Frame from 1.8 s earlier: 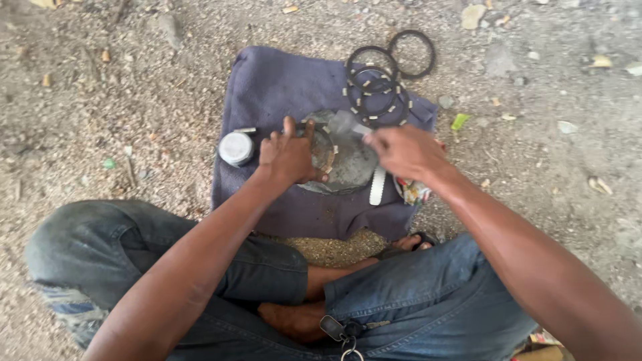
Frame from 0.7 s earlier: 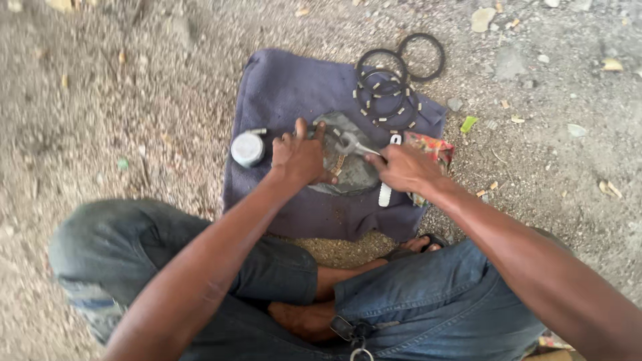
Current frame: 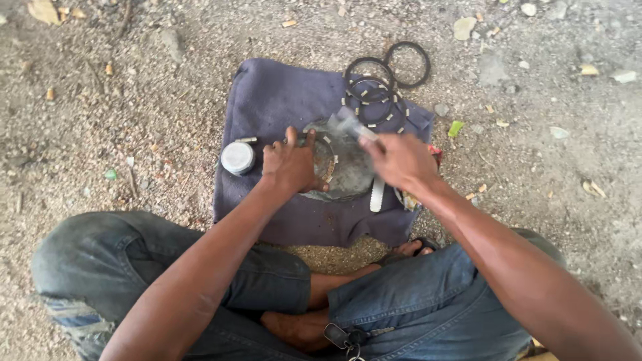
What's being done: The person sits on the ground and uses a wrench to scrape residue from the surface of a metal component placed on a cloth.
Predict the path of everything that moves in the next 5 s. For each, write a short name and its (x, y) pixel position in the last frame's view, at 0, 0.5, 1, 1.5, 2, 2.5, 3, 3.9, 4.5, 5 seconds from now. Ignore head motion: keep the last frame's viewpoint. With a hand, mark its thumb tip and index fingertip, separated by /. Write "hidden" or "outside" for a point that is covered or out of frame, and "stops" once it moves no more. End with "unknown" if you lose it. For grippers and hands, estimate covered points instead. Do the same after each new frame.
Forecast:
silver open-ended wrench: (369, 137) (363, 160) (371, 152) (369, 148) (366, 161) (377, 141) (365, 158) stops
right hand: (366, 147)/(376, 160) (354, 165)/(375, 172) (364, 154)/(386, 177) (365, 156)/(375, 171) (356, 167)/(375, 175) (365, 142)/(381, 162) (359, 164)/(376, 171) (352, 165)/(378, 171) (356, 167)/(384, 178) (359, 164)/(375, 168)

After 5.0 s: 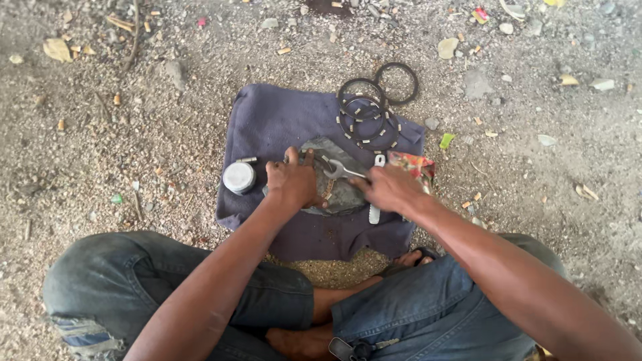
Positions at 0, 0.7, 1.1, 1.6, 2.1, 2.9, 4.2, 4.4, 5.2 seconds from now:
silver open-ended wrench: (361, 176) (364, 173) (376, 158) (360, 180) (366, 165) (361, 177) (356, 178) (359, 187) (363, 176)
right hand: (353, 179)/(369, 183) (354, 181)/(380, 190) (367, 159)/(381, 170) (354, 180)/(362, 184) (363, 170)/(369, 182) (358, 179)/(365, 190) (351, 179)/(358, 189) (350, 186)/(359, 191) (360, 181)/(364, 183)

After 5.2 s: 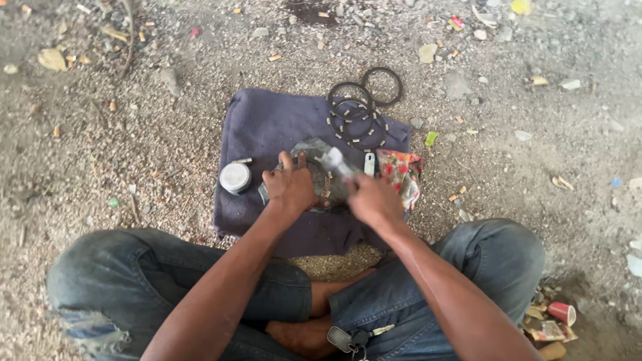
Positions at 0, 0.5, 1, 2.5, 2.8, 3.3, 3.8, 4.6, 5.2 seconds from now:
silver open-ended wrench: (351, 176) (357, 164) (344, 179) (352, 186) (352, 186) (363, 161) (357, 170) (351, 188) (355, 189)
right hand: (349, 180)/(353, 183) (355, 169)/(356, 179) (340, 181)/(346, 194) (343, 181)/(353, 188) (345, 182)/(356, 191) (359, 166)/(364, 179) (353, 171)/(357, 176) (346, 181)/(354, 184) (345, 183)/(357, 188)

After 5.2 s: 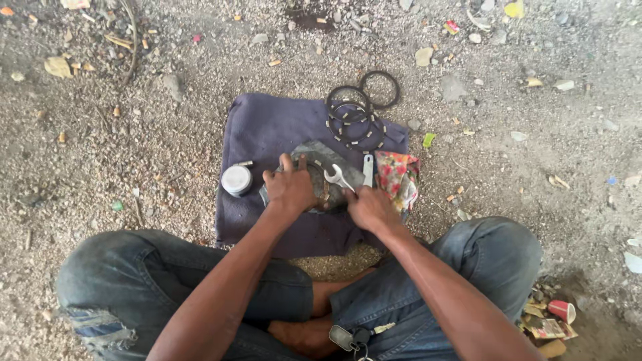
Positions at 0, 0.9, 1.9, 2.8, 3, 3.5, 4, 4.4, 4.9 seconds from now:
silver open-ended wrench: (353, 191) (379, 175) stops
flat metal scraper blade: (368, 183) (368, 183) (385, 165) (346, 200) (339, 196) (332, 194) (328, 196) (327, 197) (321, 198)
left hand: (326, 207)/(298, 154) (329, 206)/(301, 152) (330, 203)/(302, 149) (332, 202)/(299, 150) (328, 199)/(299, 149) (327, 203)/(297, 151) (316, 201)/(296, 152) (307, 201)/(296, 154) (307, 192)/(296, 157)
right hand: (343, 185)/(355, 190) (381, 166)/(380, 162) (368, 153)/(362, 154) (337, 196)/(337, 180) (334, 191)/(331, 180) (337, 192)/(333, 183) (336, 191)/(330, 183) (339, 196)/(331, 182) (333, 194)/(329, 186)

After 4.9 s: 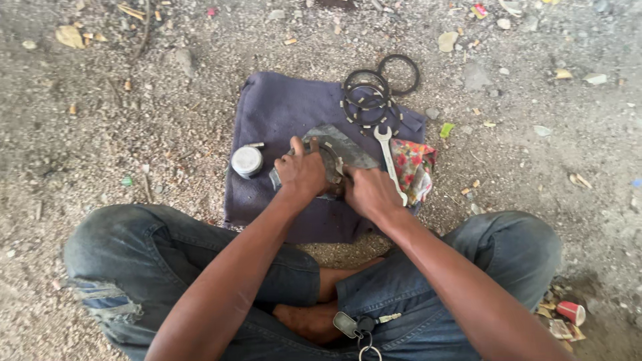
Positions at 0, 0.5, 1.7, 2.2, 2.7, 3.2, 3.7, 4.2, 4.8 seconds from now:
left hand: (318, 177)/(308, 140) (319, 177)/(308, 140) (338, 197)/(310, 141) (339, 199)/(312, 141) (330, 182)/(314, 141) (339, 199)/(313, 145) (339, 200)/(321, 144) stops
right hand: (347, 179)/(342, 171) (346, 178)/(341, 170) (345, 181)/(342, 172) (347, 176)/(345, 175) (342, 172)/(341, 166) (347, 181)/(345, 167) (354, 172)/(362, 169) (353, 175)/(359, 176) (354, 179)/(359, 181)

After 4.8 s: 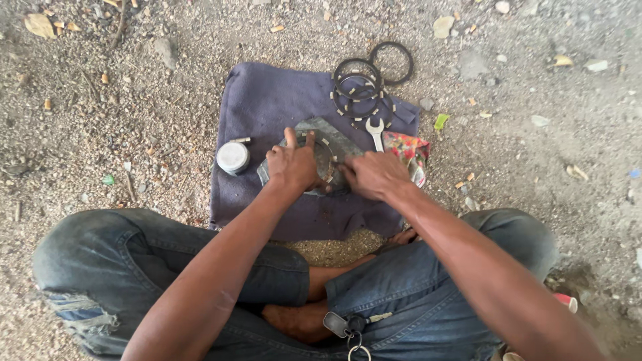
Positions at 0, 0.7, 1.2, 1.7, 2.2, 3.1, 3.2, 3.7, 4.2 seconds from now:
flat metal scraper blade: (350, 168) (365, 140) (363, 145) (344, 169) (356, 159) stops
right hand: (345, 171)/(351, 171) (351, 135)/(362, 145) (348, 144)/(362, 150) (335, 169)/(349, 172) (346, 160)/(355, 150) (344, 161)/(357, 162) (344, 160)/(356, 160) (343, 161)/(353, 164) (345, 159)/(354, 157)

